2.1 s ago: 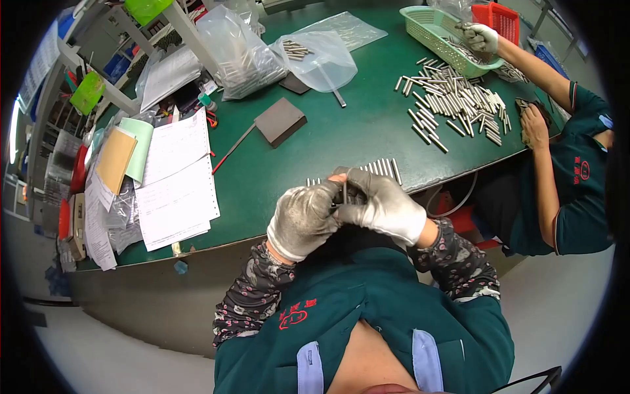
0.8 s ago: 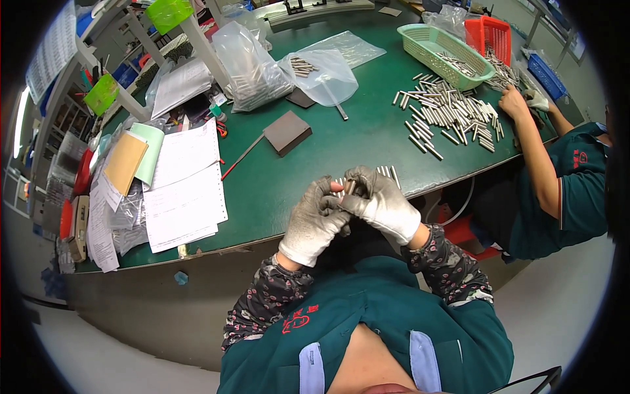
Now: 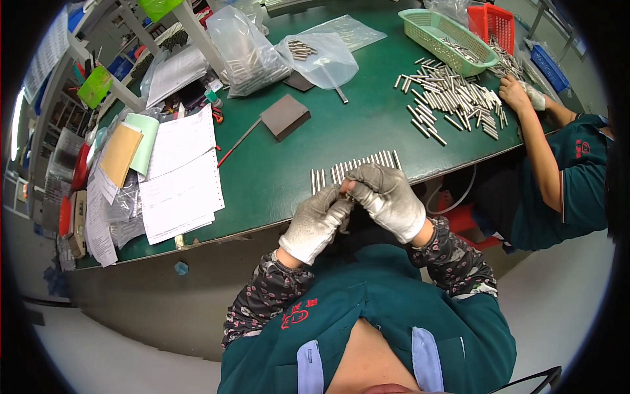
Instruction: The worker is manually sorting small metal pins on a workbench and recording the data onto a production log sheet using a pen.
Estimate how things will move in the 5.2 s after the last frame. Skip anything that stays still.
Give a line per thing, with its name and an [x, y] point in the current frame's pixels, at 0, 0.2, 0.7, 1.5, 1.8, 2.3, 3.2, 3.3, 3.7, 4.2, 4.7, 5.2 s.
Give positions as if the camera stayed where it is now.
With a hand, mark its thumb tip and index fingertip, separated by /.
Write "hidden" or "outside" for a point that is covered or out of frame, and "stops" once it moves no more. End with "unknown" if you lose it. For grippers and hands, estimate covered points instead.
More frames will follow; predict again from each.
bunch of metal pins: [356, 166] [356, 166] [356, 166] [356, 166] [362, 170] [367, 170] [329, 184] [331, 184] [355, 177] [348, 182] [351, 188] [349, 219]
single metal pin: [357, 188] [359, 191] [363, 200] [420, 162] hidden hidden hidden hidden hidden hidden hidden hidden
left hand: [346, 196]/[349, 200] [339, 190]/[346, 210] [356, 224]/[362, 213] [329, 208]/[317, 165] [333, 211]/[323, 169] [351, 197]/[345, 155] [313, 223]/[300, 175] [315, 223]/[301, 174] [308, 199]/[295, 179] [335, 187]/[325, 180] [325, 199]/[323, 178] [325, 192]/[367, 187]
right hand: [346, 190]/[344, 178] [351, 195]/[346, 187] [354, 204]/[353, 198] [417, 145]/[415, 141] [399, 154]/[396, 141] [391, 163]/[390, 152] [349, 217]/[337, 170] [356, 216]/[344, 168] [401, 142]/[390, 129] [356, 170]/[352, 156] [348, 184]/[348, 174] [348, 214]/[346, 201]

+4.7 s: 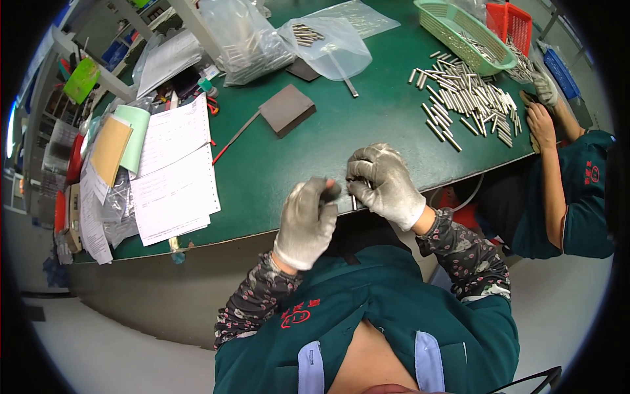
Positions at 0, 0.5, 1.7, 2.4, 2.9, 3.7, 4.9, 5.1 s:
bunch of metal pins: [356, 192] [353, 227] [333, 170] [334, 167] [336, 168] hidden [341, 169] [339, 170]
dark grey sanding block: [286, 109] [286, 109] [286, 109] [286, 109] [286, 109] [348, 157] [380, 126] [374, 142]
left hand: [329, 205]/[326, 182] [329, 198]/[374, 193] [349, 182]/[341, 155] [351, 183]/[324, 124] [348, 179]/[310, 117] [352, 174]/[326, 132] [351, 182]/[324, 125] [349, 177]/[326, 126]
right hand: [354, 188]/[353, 177] [352, 223]/[351, 208] [347, 177]/[343, 157] [351, 170]/[345, 157] [325, 114]/[314, 91] [353, 181]/[339, 131] [366, 147]/[367, 120] [374, 152]/[371, 121]

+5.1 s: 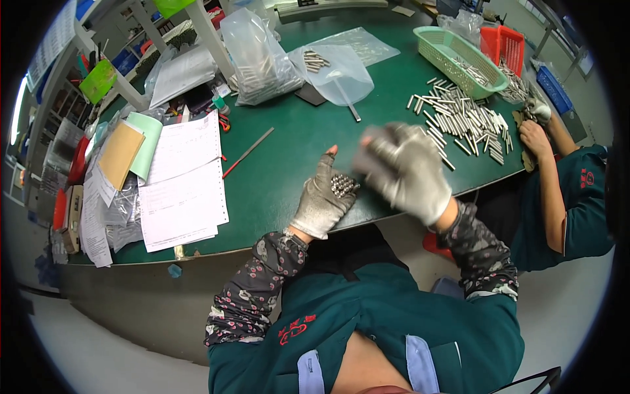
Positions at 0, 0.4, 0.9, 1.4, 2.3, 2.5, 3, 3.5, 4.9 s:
bunch of metal pins: [343, 185] [343, 183] [341, 184] [323, 192] [324, 198] [325, 198] hidden hidden [419, 138]
dark grey sanding block: [376, 158] [393, 141] [386, 157] [387, 161] [387, 161] [387, 161] [387, 161] [387, 161] [402, 163]
left hand: [352, 193]/[331, 145] [351, 193]/[337, 146] [351, 195]/[333, 145] [340, 206]/[311, 148] [342, 223]/[319, 161] [345, 223]/[318, 163] [348, 216]/[309, 153] [352, 151]/[351, 151] [389, 181]/[387, 126]
right hand: [375, 167]/[373, 139] [374, 168]/[373, 138] [371, 171]/[386, 138] [303, 218]/[317, 170] [311, 212]/[317, 193] [310, 210]/[315, 192] [327, 172]/[329, 164] [343, 149]/[331, 155] [418, 117]/[413, 112]

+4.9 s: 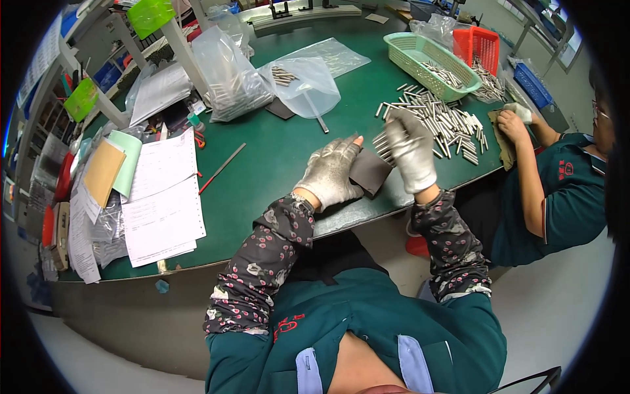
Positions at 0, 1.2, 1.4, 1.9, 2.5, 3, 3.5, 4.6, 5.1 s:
bunch of metal pins: [385, 148] hidden hidden hidden [379, 134] [306, 110] hidden hidden hidden
dark grey sanding block: [370, 172] [352, 177] [351, 178] [355, 176] [369, 174] stops
translucent plastic bag with a few pins: [303, 87] [303, 87] [303, 87] [303, 87] [303, 87] [296, 78] [294, 77] [306, 83] [306, 83]
left hand: [360, 191]/[355, 137] [362, 195]/[363, 155] [363, 195]/[361, 155] [361, 194]/[363, 156] [360, 186]/[359, 148] [285, 124]/[287, 116] [297, 115]/[298, 108] [243, 193]/[243, 172] [231, 216]/[225, 198]
right hand: [384, 127]/[379, 123] [364, 162]/[370, 159] [362, 168]/[369, 164] [361, 164]/[367, 162] [375, 106]/[371, 115] [303, 90]/[295, 99] [315, 63]/[304, 67] [338, 204]/[333, 193] [317, 230]/[311, 225]

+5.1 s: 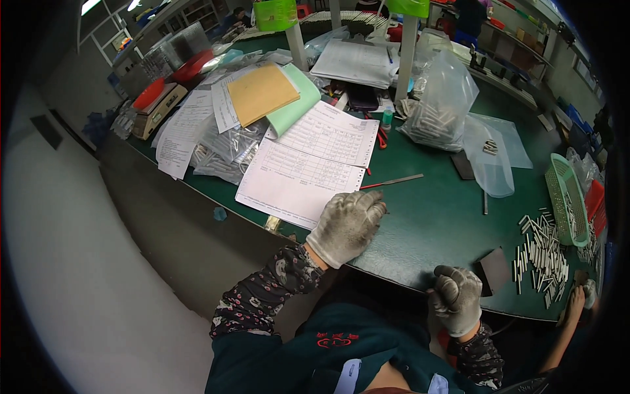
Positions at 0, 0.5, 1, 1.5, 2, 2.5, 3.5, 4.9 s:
stack of white papers: [356, 62] [356, 62] [356, 62] [354, 56] [362, 49] [362, 58] [376, 54] [409, 72]
left hand: [372, 226]/[380, 208] [334, 186]/[338, 166] [348, 105]/[352, 98] [339, 80]/[341, 74] [353, 62]/[356, 57] [370, 82]/[357, 81] [330, 116]/[326, 111] [370, 282]/[388, 276]
right hand: [436, 289]/[437, 282] [433, 277]/[433, 270] [431, 284]/[433, 280] [432, 299]/[436, 286] [432, 300]/[437, 287] [431, 300]/[435, 286] [432, 298]/[436, 285] [467, 285]/[475, 269]

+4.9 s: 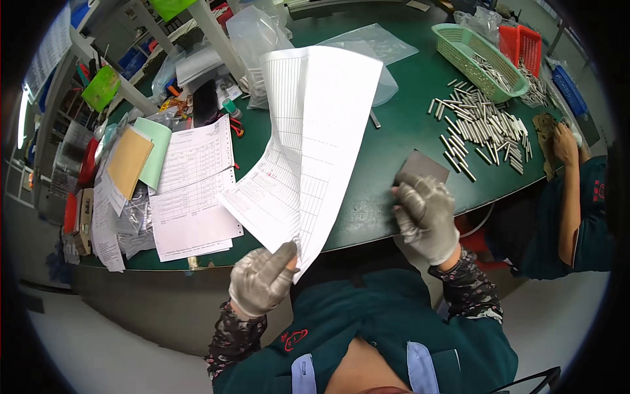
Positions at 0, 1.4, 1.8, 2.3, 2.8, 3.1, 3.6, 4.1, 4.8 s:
white production log sheet: [305, 158] [313, 191] stops
left hand: [292, 264]/[298, 252] [339, 274]/[326, 226] [340, 277]/[328, 228] [339, 277]/[329, 228] [339, 278]/[328, 228] [339, 278]/[327, 228] [336, 277]/[327, 230] [336, 276]/[327, 228] [340, 269]/[332, 227]
right hand: [398, 209]/[398, 189] [435, 182]/[449, 151] [434, 183]/[448, 152] [433, 183]/[448, 152] [433, 184]/[448, 153] [435, 180]/[456, 148] [402, 173]/[420, 123] [429, 152]/[439, 105] [294, 166]/[275, 164]

